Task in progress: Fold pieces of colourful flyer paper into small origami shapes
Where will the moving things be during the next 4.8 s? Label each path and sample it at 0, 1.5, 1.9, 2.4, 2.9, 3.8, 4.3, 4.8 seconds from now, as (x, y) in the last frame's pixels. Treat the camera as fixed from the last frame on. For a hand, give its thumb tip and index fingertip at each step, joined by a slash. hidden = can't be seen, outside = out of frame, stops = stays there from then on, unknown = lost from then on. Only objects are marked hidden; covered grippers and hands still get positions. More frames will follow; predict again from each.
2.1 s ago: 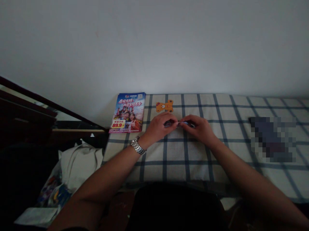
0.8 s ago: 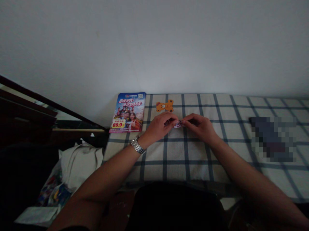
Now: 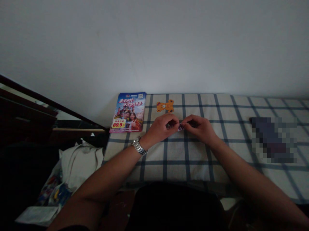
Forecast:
folded colourful flyer paper: (179, 127) (176, 126) (176, 127) (175, 127) (174, 129) (173, 131) (173, 131) (175, 129)

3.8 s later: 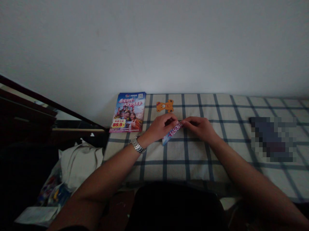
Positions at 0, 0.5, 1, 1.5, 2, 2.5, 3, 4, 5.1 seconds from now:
folded colourful flyer paper: (173, 131) (173, 131) (175, 129) (176, 122) (178, 120) (174, 114) (178, 117) (182, 123) (180, 124)
left hand: (179, 122)/(177, 125) (179, 122)/(177, 125) (181, 124)/(179, 121) (178, 127)/(180, 116) (175, 121)/(177, 117) (171, 116)/(172, 113) (176, 120)/(178, 116) (184, 124)/(183, 118) (179, 124)/(180, 121)
right hand: (182, 122)/(181, 126) (183, 121)/(183, 127) (184, 119)/(184, 124) (186, 115)/(186, 121) (190, 113)/(188, 118) (187, 116)/(187, 118) (182, 121)/(179, 119) (182, 120)/(184, 121) (181, 122)/(182, 122)

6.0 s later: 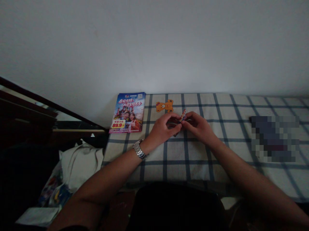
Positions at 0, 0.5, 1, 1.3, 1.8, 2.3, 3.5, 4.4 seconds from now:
folded colourful flyer paper: (181, 121) (182, 121) (182, 121) (180, 123) (180, 126) (181, 127) (182, 132) (183, 135)
left hand: (181, 126)/(181, 120) (181, 126)/(181, 119) (181, 124)/(178, 123) (180, 123)/(178, 122) (181, 126)/(181, 124) (179, 127)/(185, 123) (176, 131)/(178, 131) (180, 137)/(181, 130)
right hand: (182, 123)/(183, 121) (182, 123)/(184, 127) (182, 124)/(187, 125) (183, 125)/(180, 125) (182, 129)/(180, 129) (184, 128)/(181, 128) (182, 132)/(179, 131) (182, 135)/(183, 134)

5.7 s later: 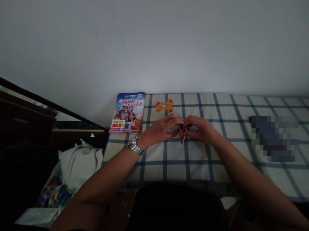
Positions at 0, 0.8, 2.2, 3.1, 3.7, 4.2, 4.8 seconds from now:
folded colourful flyer paper: (183, 132) (180, 126) (178, 119) (181, 118) (180, 119) (179, 120) (181, 123)
left hand: (179, 131)/(185, 126) (183, 130)/(179, 124) (179, 123)/(176, 120) (179, 126)/(178, 116) (175, 125)/(181, 114) (174, 123)/(179, 116) (175, 125)/(182, 121)
right hand: (182, 132)/(183, 129) (182, 131)/(179, 130) (183, 128)/(179, 127) (181, 124)/(183, 118) (183, 124)/(184, 116) (182, 125)/(184, 119) (186, 121)/(183, 124)

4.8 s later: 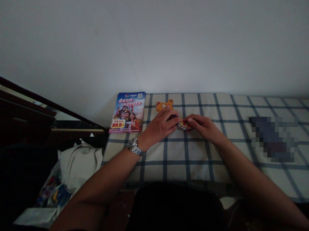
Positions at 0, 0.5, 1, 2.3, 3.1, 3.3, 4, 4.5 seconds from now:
left hand: (175, 125)/(182, 121) (176, 125)/(178, 121) (174, 124)/(176, 122) (175, 127)/(176, 127) (175, 126)/(176, 124) (175, 125)/(177, 120) (173, 124)/(175, 115) (174, 122)/(176, 115)
right hand: (187, 121)/(183, 125) (183, 129)/(181, 126) (185, 128)/(181, 126) (186, 125)/(183, 128) (183, 132)/(180, 128) (185, 127)/(182, 127) (191, 119)/(190, 120) (189, 118)/(188, 116)

